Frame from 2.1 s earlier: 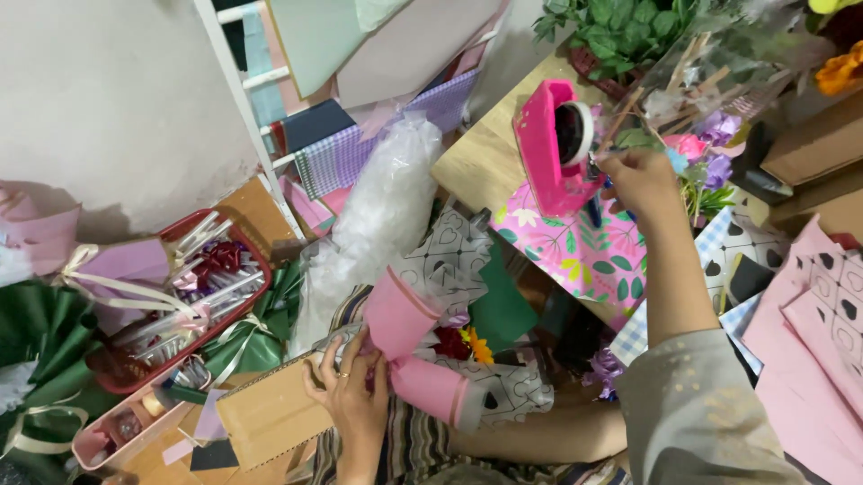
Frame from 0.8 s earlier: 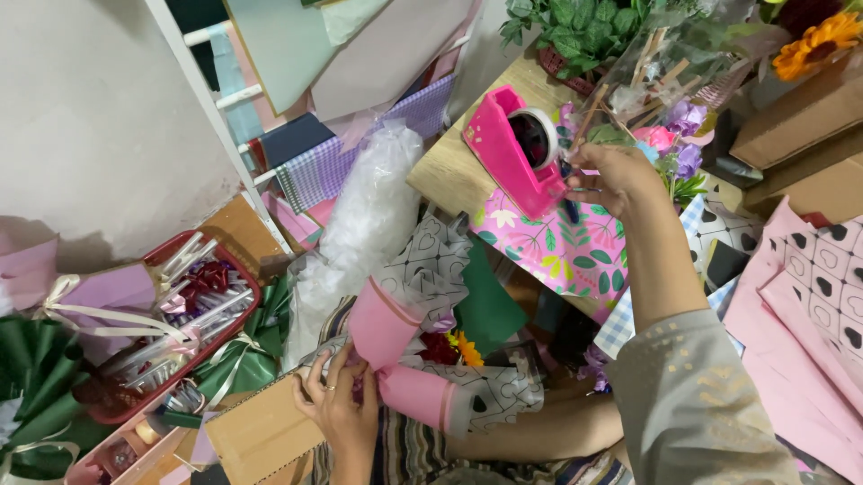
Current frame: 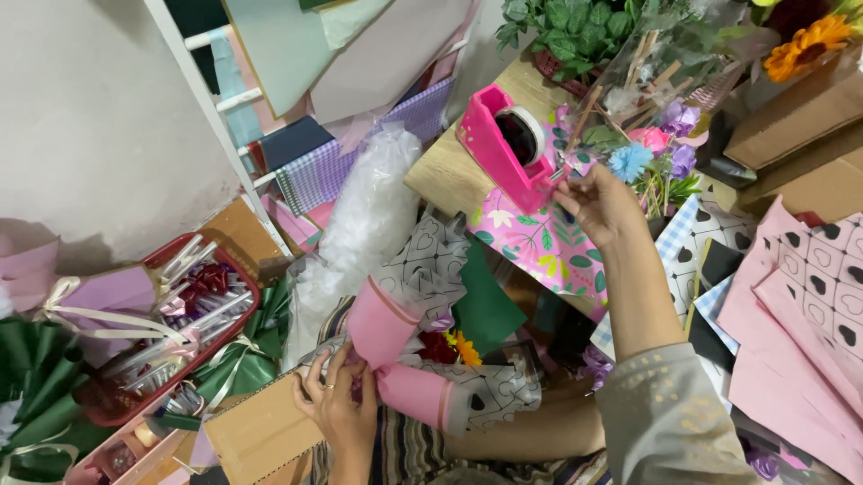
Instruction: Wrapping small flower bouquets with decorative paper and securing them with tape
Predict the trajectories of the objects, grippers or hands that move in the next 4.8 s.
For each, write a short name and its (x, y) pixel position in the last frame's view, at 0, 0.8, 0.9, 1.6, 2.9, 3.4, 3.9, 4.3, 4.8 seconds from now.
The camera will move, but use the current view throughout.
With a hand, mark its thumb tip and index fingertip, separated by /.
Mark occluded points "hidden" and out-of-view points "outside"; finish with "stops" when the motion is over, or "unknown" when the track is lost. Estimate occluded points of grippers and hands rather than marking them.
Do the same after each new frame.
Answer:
pink tape dispenser: (510, 148) (552, 158) stops
bouquet in pink and heart-print paper with cardboard base: (386, 361) (385, 362) (385, 362) (386, 364) (388, 364) (381, 371) (361, 353) stops
strip of clear tape: hidden hidden hidden hidden (546, 196) (454, 265) (340, 356) (340, 364) (341, 375)
left hand: (365, 367)/(364, 375) (363, 367)/(363, 375) (363, 368)/(364, 375) (366, 368)/(365, 374) (365, 368)/(366, 375) (362, 370)/(359, 373) (346, 371)/(341, 373) (348, 374)/(340, 365) (355, 372)/(345, 371)
right hand: (582, 185)/(593, 186) (543, 201)/(542, 200) (538, 205)/(537, 196) (551, 204)/(542, 186) (540, 202)/(549, 208) (470, 284)/(477, 285) (359, 387)/(329, 356) (357, 377)/(340, 349) (345, 380)/(345, 353)

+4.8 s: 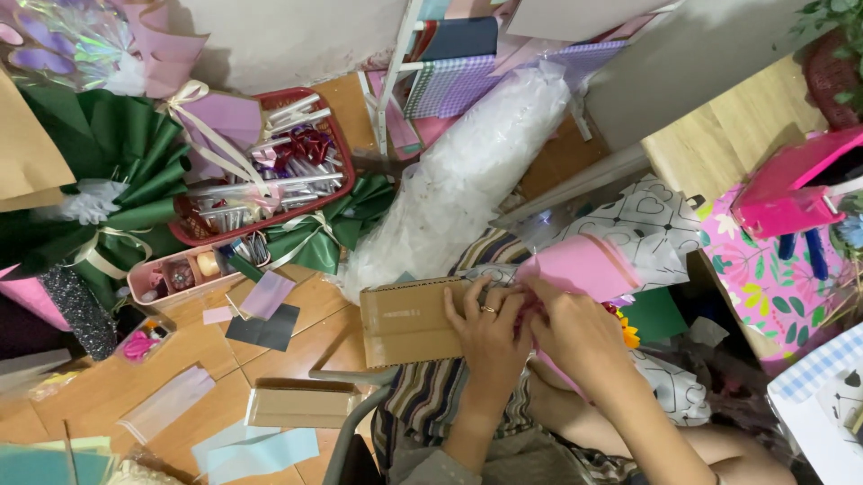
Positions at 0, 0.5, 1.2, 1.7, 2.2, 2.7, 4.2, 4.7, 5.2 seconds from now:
bouquet in pink and heart-print paper with cardboard base: (556, 299) (550, 311) (552, 317) (550, 307) (552, 310) (553, 313) (560, 311) stops
left hand: (528, 311)/(524, 306) (531, 306)/(524, 305) (531, 313)/(526, 312) (526, 313)/(522, 309) (527, 310)/(526, 312) (533, 318)/(529, 315) (540, 314)/(537, 311) stops
right hand: (532, 317)/(525, 288) (537, 362)/(531, 338) (544, 356)/(543, 334) (534, 326)/(538, 334) (543, 335)/(541, 326) (546, 339)/(546, 334) (547, 362)/(547, 345) (535, 277)/(538, 284) (532, 275)/(540, 287)

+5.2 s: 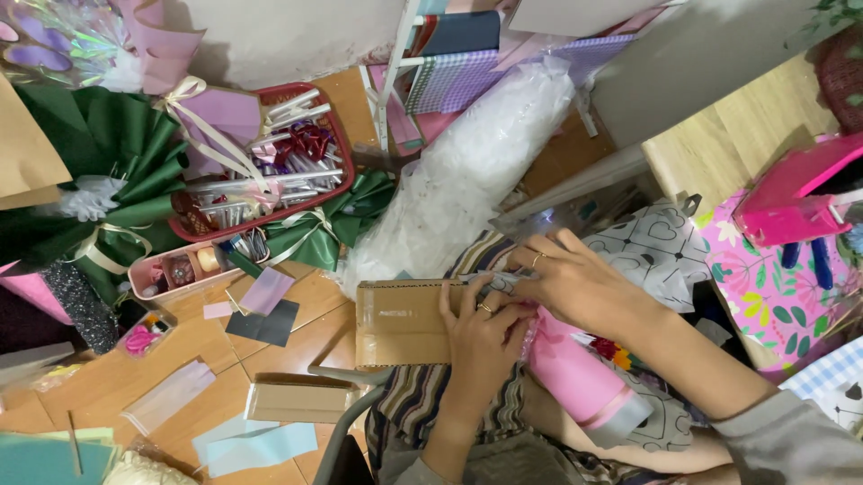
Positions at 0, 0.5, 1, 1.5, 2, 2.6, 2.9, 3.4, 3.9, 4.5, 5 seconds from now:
pink tape dispenser: (806, 190) (806, 190) (806, 190) (806, 190) (806, 190) (806, 190) (806, 190) (806, 190) (818, 184) (812, 184) (824, 183)
bouquet in pink and heart-print paper with cardboard base: (549, 327) (549, 331) (545, 322) (547, 325) (551, 329) (561, 335) (565, 343) (760, 425) stops
strip of clear tape: hidden hidden hidden hidden hidden hidden hidden hidden hidden (835, 288) (736, 302)
left hand: (529, 318)/(529, 318) (527, 317)/(531, 319) (524, 320)/(528, 320) (529, 319)/(525, 322) (529, 319)/(525, 321) (535, 328)/(530, 302) (527, 332)/(523, 299) (681, 296)/(670, 253) (778, 208)/(784, 188) (779, 213)/(776, 193) (787, 212)/(788, 188)
right hand: (520, 285)/(528, 297) (522, 292)/(527, 301) (511, 277)/(517, 280) (530, 268)/(515, 267) (662, 298)/(659, 303) (652, 293)/(654, 308) (697, 299)/(693, 306) (840, 291)/(826, 284) (831, 198)/(842, 195) (838, 299)/outside (726, 360)/(725, 341)

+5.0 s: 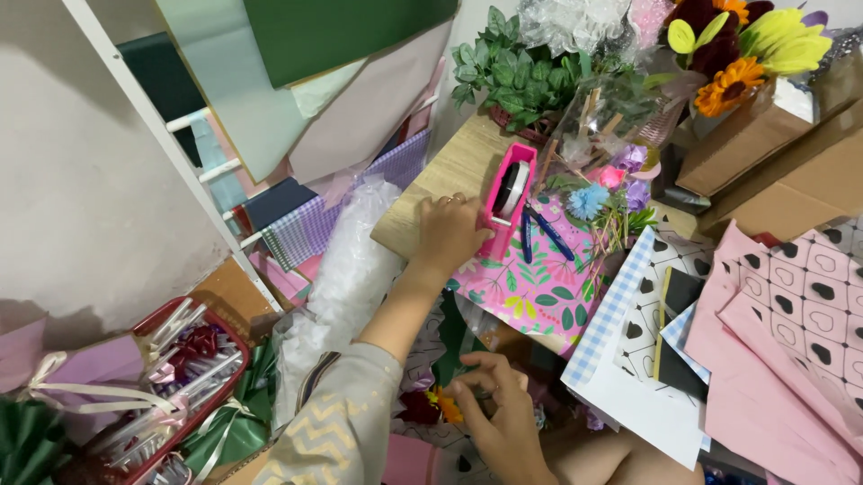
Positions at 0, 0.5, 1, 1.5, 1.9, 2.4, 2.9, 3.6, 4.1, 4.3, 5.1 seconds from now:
bouquet in pink and heart-print paper with cardboard base: (413, 442) (413, 442) (413, 442) (413, 442) (413, 442) (413, 442) (413, 442) (413, 442) (326, 459) (330, 459) (322, 470)
strip of clear tape: (475, 323) (479, 322) (482, 325) (485, 328) (485, 329) (480, 326) (381, 395) hidden hidden hidden hidden
left hand: (491, 233)/(477, 218) (494, 228)/(479, 244) (492, 228)/(485, 242) (490, 228)/(486, 235) (483, 229)/(482, 229) (484, 225)/(462, 244) (324, 312)/(327, 310) (316, 394)/(314, 391) (327, 398)/(330, 403) (335, 398)/(331, 406) (309, 423)/(313, 404)
right hand: (458, 383)/(460, 366) (460, 395)/(460, 376) (469, 394)/(469, 376) (477, 395)/(477, 376) (479, 395)/(479, 375) (485, 398)/(491, 369) (445, 468)/(450, 430) outside/(379, 482) outside/(389, 482) outside/(395, 477) outside/(397, 472)

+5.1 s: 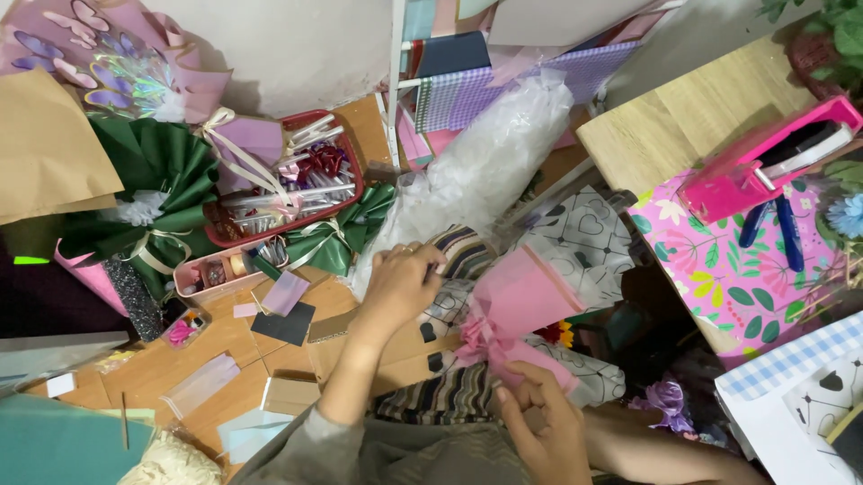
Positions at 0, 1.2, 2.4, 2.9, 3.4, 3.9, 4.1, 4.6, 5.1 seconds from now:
bouquet in pink and heart-print paper with cardboard base: (499, 337) (498, 356) (583, 320) (593, 336) (588, 345) (580, 337) (578, 333) (581, 342) (569, 334)
left hand: (439, 281)/(445, 267) (449, 369)/(461, 292) (547, 390)/(536, 308) (552, 394)/(545, 327) (580, 397)/(550, 322) (566, 381)/(546, 313) (531, 355)/(520, 302) (557, 374)/(548, 310) (533, 372)/(529, 306)
right hand: (504, 393)/(508, 367) (498, 460)/(508, 427) (589, 417)/(619, 431) (608, 409)/(644, 437) (602, 407)/(627, 433) (603, 395)/(635, 430) (600, 390)/(633, 423) (593, 388)/(636, 410) (616, 402)/(611, 400)

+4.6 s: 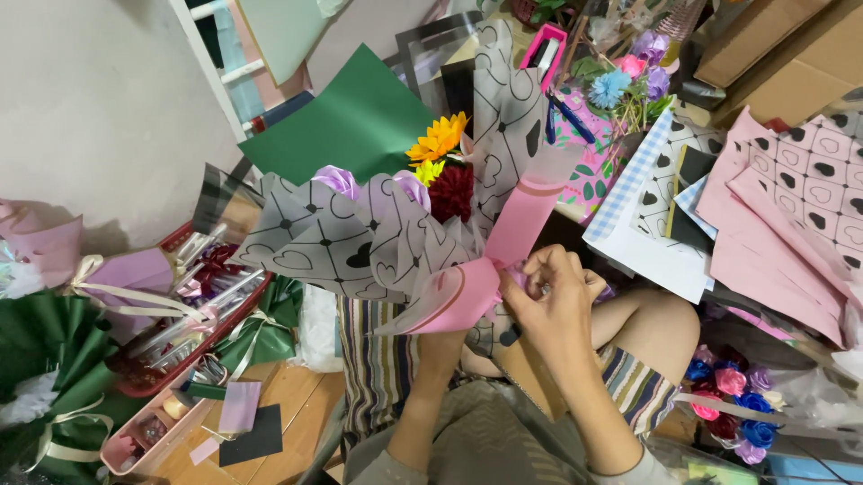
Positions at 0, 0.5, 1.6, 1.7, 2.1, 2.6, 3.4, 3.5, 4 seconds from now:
bouquet in pink and heart-print paper with cardboard base: (488, 267) (479, 268) (477, 279) (478, 279) (474, 286) (472, 287) (419, 274) (416, 270) (464, 279)
left hand: (477, 294)/(449, 255) (458, 302)/(431, 258) (448, 312)/(432, 265) (447, 313)/(432, 269) (450, 305)/(431, 265) (442, 302)/(428, 271) (391, 271)/(388, 252) (395, 272)/(392, 251) (441, 306)/(431, 271)
right hand: (497, 280)/(529, 275) (515, 279)/(511, 279) (561, 302)/(555, 275) (563, 305)/(561, 272) (557, 301)/(564, 275) (532, 304)/(536, 263) (561, 275)/(560, 268) (535, 290)/(525, 277) (523, 296)/(506, 278)

